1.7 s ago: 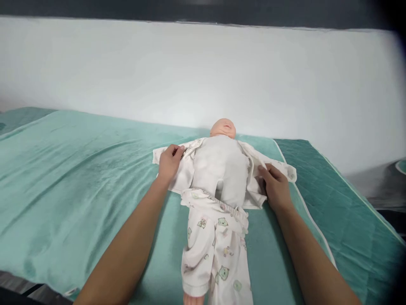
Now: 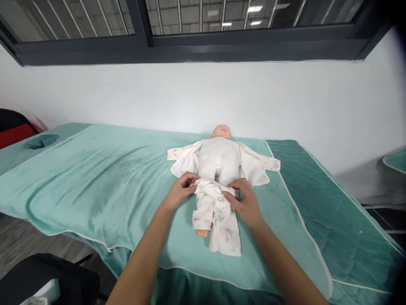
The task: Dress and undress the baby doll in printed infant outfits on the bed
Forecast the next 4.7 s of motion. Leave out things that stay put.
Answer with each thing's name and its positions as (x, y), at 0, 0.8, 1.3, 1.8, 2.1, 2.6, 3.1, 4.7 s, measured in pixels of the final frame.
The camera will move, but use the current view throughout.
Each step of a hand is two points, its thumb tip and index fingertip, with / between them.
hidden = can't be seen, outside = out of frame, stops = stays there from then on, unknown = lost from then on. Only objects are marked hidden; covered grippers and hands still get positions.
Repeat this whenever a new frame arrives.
printed baby pants: (216, 209) (216, 208) (220, 200) (218, 199) (214, 197) (217, 202) (215, 200) (220, 201)
left hand: (198, 186)/(199, 181) (194, 177)/(192, 179) (194, 176)/(192, 178) (197, 161)/(195, 163) (197, 154)/(195, 155) (213, 163)/(213, 157) (199, 153)/(197, 158) (196, 157)/(198, 156)
right hand: (226, 192)/(227, 190) (232, 191)/(241, 202) (235, 157)/(247, 167) (235, 163)/(240, 175) (232, 169)/(235, 174) (227, 163)/(227, 164) (228, 158)/(229, 163) (242, 154)/(243, 160)

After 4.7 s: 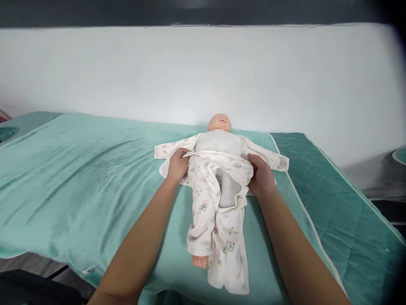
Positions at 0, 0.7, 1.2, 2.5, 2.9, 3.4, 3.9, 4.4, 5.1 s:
printed baby pants: (218, 210) (217, 210) (217, 212) (216, 209) (215, 212) (215, 212) (214, 212) (215, 213) (215, 201)
left hand: (189, 156)/(191, 154) (190, 158)/(196, 155) (201, 160)/(205, 154) (194, 152)/(197, 150) (197, 151)/(197, 150) (197, 151)/(198, 148) (204, 157)/(201, 154) (203, 150)/(200, 152) (209, 138)/(208, 141)
right hand: (247, 154)/(247, 162) (237, 168)/(241, 167) (237, 167)/(239, 158) (242, 160)/(242, 157) (235, 163)/(238, 161) (233, 165)/(239, 166) (233, 168)/(237, 166) (233, 157)/(236, 160) (231, 144)/(233, 147)

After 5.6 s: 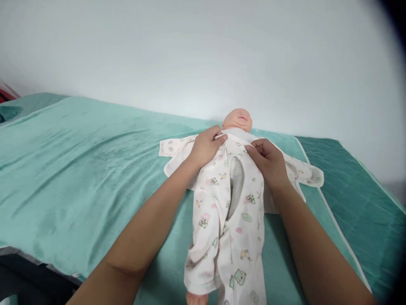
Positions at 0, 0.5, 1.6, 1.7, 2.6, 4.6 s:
printed baby pants: (227, 216) (232, 208) (231, 210) (231, 210) (238, 216) (245, 217)
left hand: (225, 135)/(218, 142) (215, 131)/(209, 137) (205, 156)/(209, 159) (205, 157)/(211, 160) (214, 165)/(221, 157) (223, 160)/(226, 156)
right hand: (247, 147)/(250, 151) (267, 147)/(269, 156) (257, 164)/(252, 161) (256, 165)/(251, 161) (256, 167)/(254, 157) (260, 161)/(255, 160)

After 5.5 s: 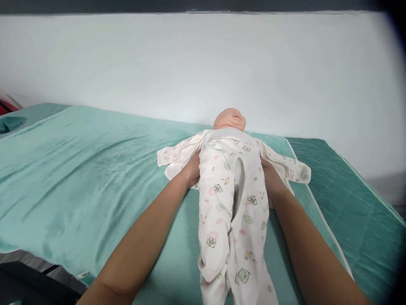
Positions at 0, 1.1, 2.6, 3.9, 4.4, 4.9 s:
printed baby pants: (232, 212) (230, 212) (229, 207) (227, 205) stops
left hand: (216, 151)/(220, 155) (215, 150)/(219, 152) (222, 140)/(217, 142) (207, 144)/(215, 140) (199, 177)/(203, 170) (197, 175)/(199, 173)
right hand: (244, 167)/(241, 160) (246, 162)/(244, 161) (235, 144)/(240, 151) (249, 147)/(242, 143) (258, 170)/(254, 160) (227, 164)/(227, 163)

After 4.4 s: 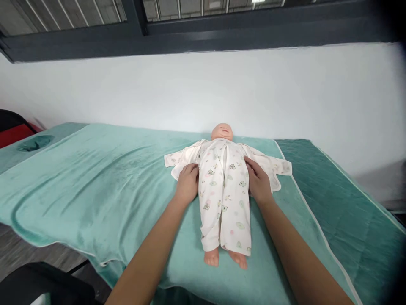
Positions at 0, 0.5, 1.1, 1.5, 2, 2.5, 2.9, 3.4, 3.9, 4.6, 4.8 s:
left hand: (200, 175)/(203, 170) (198, 174)/(200, 172) (197, 169)/(198, 169) stops
right hand: (246, 165)/(244, 159) (221, 161)/(221, 161) (230, 174)/(230, 167) (227, 253)/(217, 246) (222, 241)/(217, 243) (233, 263)/(225, 257) (242, 255)/(241, 245) (254, 272)/(252, 268) (223, 254)/(221, 246) (224, 267)/(215, 250) (223, 272)/(206, 248)

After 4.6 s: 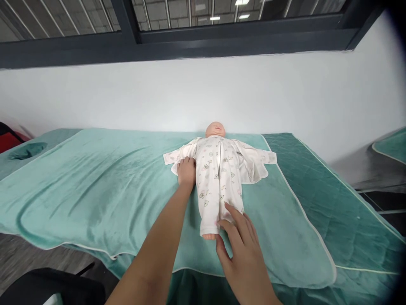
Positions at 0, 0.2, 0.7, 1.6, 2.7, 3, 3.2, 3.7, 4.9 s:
printed baby shirt: (251, 161) (251, 161) (251, 161) (251, 161) (251, 161) (251, 161) (251, 161) (249, 162) (236, 160)
left hand: (193, 163)/(195, 164) (193, 163)/(195, 163) (193, 164)/(195, 164) (208, 187)/(209, 175) (198, 182)/(199, 186) (191, 184)/(196, 187) (189, 183)/(195, 186) (178, 166)/(175, 162) (174, 154)/(172, 158)
right hand: (223, 237)/(215, 224) (223, 241)/(208, 224) (252, 195)/(242, 184) (232, 187)/(226, 184) (232, 182)/(227, 178) (237, 184)/(236, 185) (240, 186)/(240, 189) (260, 166)/(265, 165) (234, 146)/(230, 140)

